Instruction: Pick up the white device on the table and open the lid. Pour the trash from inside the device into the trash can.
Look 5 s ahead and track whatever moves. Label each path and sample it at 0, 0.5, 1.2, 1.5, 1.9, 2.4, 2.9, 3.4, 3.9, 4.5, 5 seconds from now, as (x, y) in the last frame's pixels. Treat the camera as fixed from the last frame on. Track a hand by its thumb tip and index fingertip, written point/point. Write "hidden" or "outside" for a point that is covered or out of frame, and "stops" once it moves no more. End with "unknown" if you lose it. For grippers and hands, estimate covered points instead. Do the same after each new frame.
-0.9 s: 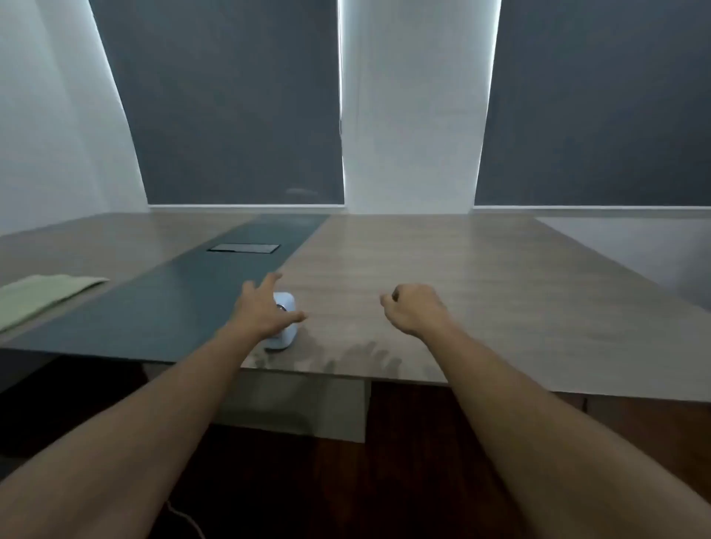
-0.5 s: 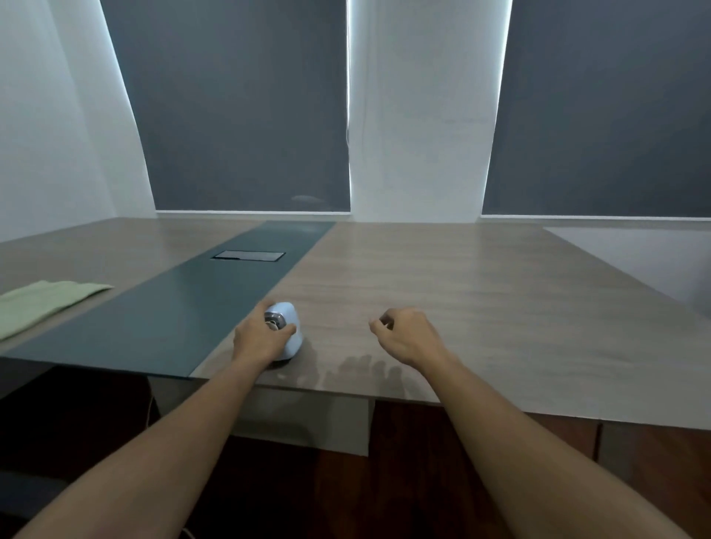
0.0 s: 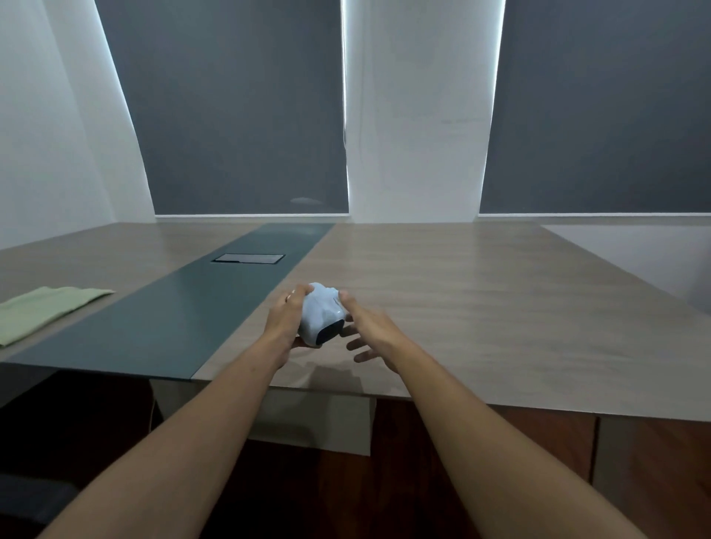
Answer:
pale blue-white pencil sharpener: (320, 315) (349, 310) (374, 328) (378, 328) (378, 337) stops
small translucent blue shavings tray: (336, 317) (366, 318) (435, 333) (446, 335) (524, 352) outside outside outside outside outside outside
left hand: (312, 287)/(313, 293) (353, 287)/(343, 290) (390, 324)/(372, 300) (396, 331)/(372, 298) (466, 298)/(445, 277) outside outside outside outside outside outside
right hand: (345, 290)/(339, 318) (369, 296)/(362, 315) (442, 322)/(455, 324) (452, 341)/(464, 328) (537, 366)/(547, 347) outside outside outside outside outside outside

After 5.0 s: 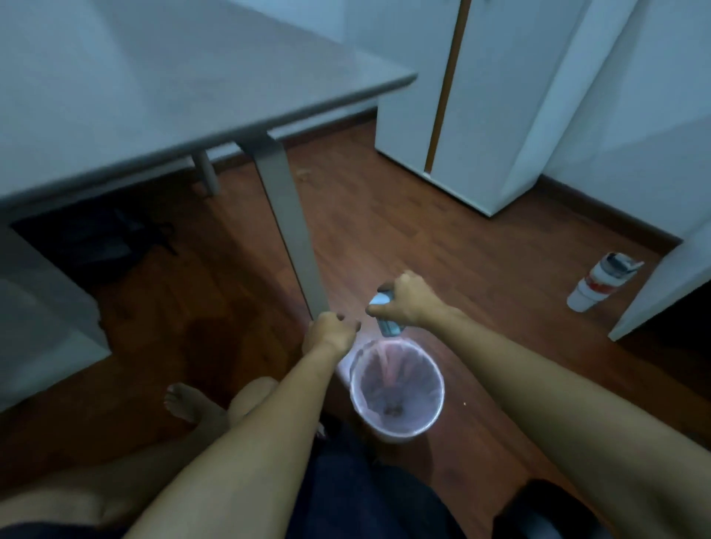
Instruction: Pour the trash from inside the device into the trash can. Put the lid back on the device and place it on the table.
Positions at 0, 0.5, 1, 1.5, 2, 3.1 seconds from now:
small translucent blue shavings tray: (384, 315) (270, 99) outside outside outside hidden
left hand: (360, 319)/(346, 319) (194, 104)/(190, 123) outside outside outside unknown
right hand: (370, 309)/(378, 302) (220, 62)/(256, 80) outside outside outside outside

